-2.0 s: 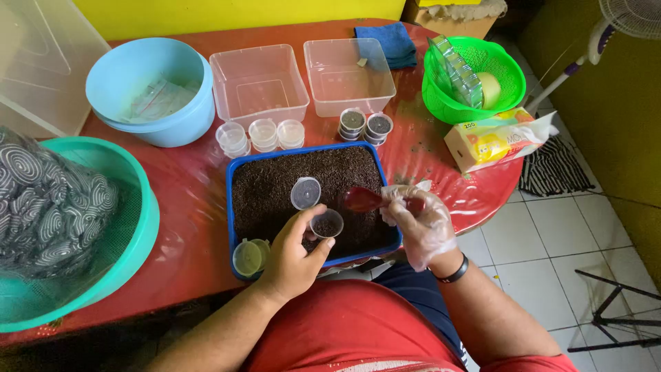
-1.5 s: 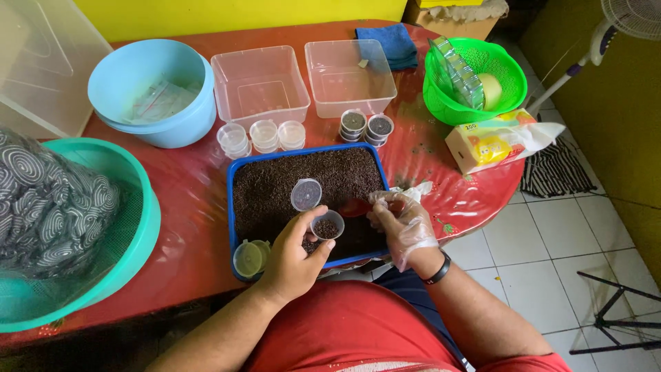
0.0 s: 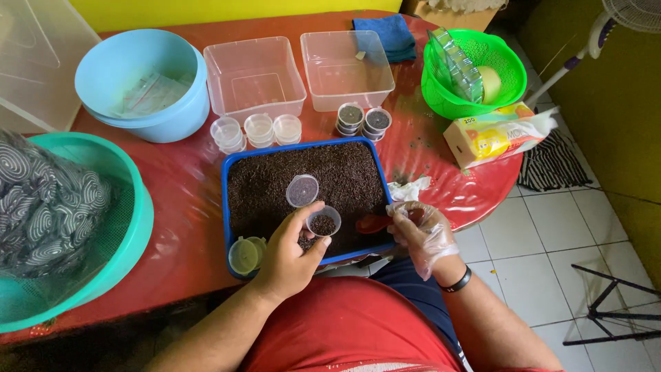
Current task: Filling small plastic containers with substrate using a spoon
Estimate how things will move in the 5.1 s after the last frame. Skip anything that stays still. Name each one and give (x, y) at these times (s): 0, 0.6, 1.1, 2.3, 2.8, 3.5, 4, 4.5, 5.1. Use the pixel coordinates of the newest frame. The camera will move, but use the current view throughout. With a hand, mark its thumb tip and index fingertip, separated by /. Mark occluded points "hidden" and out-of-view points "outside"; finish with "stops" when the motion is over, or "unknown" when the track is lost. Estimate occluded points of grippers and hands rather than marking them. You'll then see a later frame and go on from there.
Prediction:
dark red plastic spoon: (384, 221) (385, 213) (367, 208) (377, 206) (374, 203) (371, 213) (369, 206) (372, 216) (368, 208)
right hand: (395, 213)/(394, 215) (394, 210)/(397, 207) (382, 212)/(379, 207) (393, 206)/(388, 200) (387, 202)/(382, 198) (377, 208)/(376, 205) (387, 214)/(378, 209) (379, 211)/(378, 209) (375, 208)/(374, 204)

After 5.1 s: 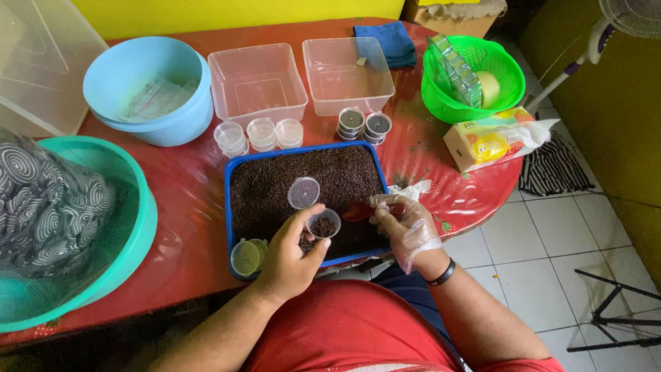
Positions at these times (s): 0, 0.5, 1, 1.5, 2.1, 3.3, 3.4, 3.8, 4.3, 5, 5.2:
right hand: (375, 210)/(374, 207) (383, 216)/(378, 208) (371, 216)/(370, 214) (363, 214)/(362, 212) (381, 205)/(378, 200) (371, 208)/(369, 203) (370, 207)/(368, 202) (378, 212)/(378, 213) (370, 209)/(369, 207) (370, 206)/(367, 203) (383, 204)/(377, 200)

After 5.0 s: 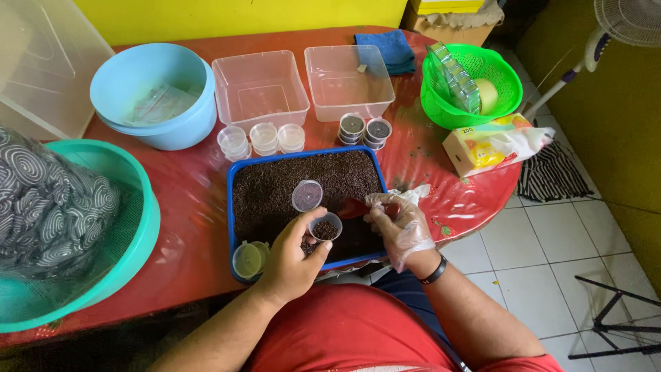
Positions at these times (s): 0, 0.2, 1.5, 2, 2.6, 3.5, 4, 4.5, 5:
dark red plastic spoon: (366, 210) (373, 206) (370, 216) (370, 212) (385, 228) (385, 217) (370, 217) (382, 219) (380, 213)
right hand: (370, 209)/(368, 206) (384, 208)/(378, 203) (375, 213)/(372, 212) (382, 214)/(375, 210) (394, 220)/(396, 221) (396, 218)/(395, 213) (381, 222)/(379, 217) (391, 216)/(392, 217) (389, 213)/(387, 210)

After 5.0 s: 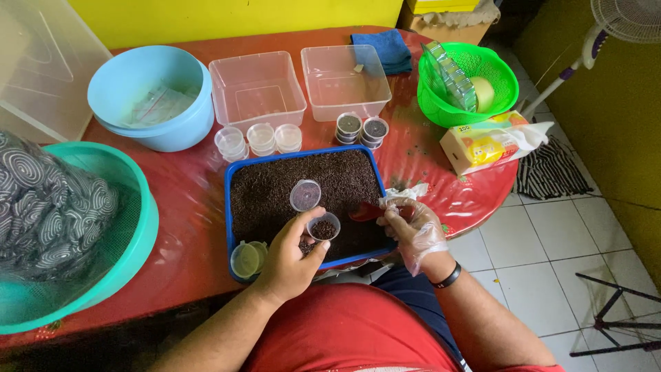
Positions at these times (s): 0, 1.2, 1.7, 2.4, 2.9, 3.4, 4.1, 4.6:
dark red plastic spoon: (377, 212) (370, 218) (373, 212) (376, 213) (371, 207) (371, 207) (368, 218) (363, 212)
right hand: (386, 212)/(384, 209) (376, 212)/(374, 211) (382, 210)/(380, 205) (385, 209)/(383, 205) (376, 204)/(374, 200) (382, 209)/(377, 204) (369, 219)/(368, 216) (368, 212)/(364, 209)

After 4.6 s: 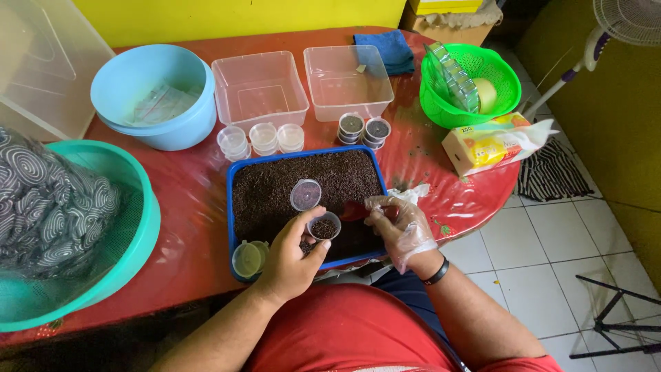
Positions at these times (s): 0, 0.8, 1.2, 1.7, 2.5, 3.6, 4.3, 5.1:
dark red plastic spoon: (366, 212) (379, 208) (363, 220) (373, 211) (365, 222) (376, 209) (361, 215) (357, 203)
right hand: (371, 211)/(366, 209) (391, 209)/(386, 206) (364, 220)/(362, 215) (387, 210)/(380, 204) (366, 221)/(363, 215) (387, 210)/(379, 205) (362, 214)/(358, 210) (371, 207)/(358, 209)

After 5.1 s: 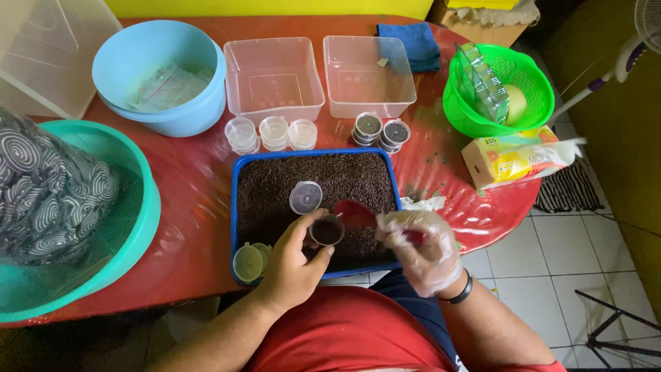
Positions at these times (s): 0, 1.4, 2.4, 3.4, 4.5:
dark red plastic spoon: (371, 219) (380, 212) (368, 241) (372, 227) (361, 234)
right hand: (385, 225)/(372, 226) (396, 214)/(387, 204) (374, 241)/(368, 236) (388, 237)/(382, 230) (367, 233)/(359, 228)

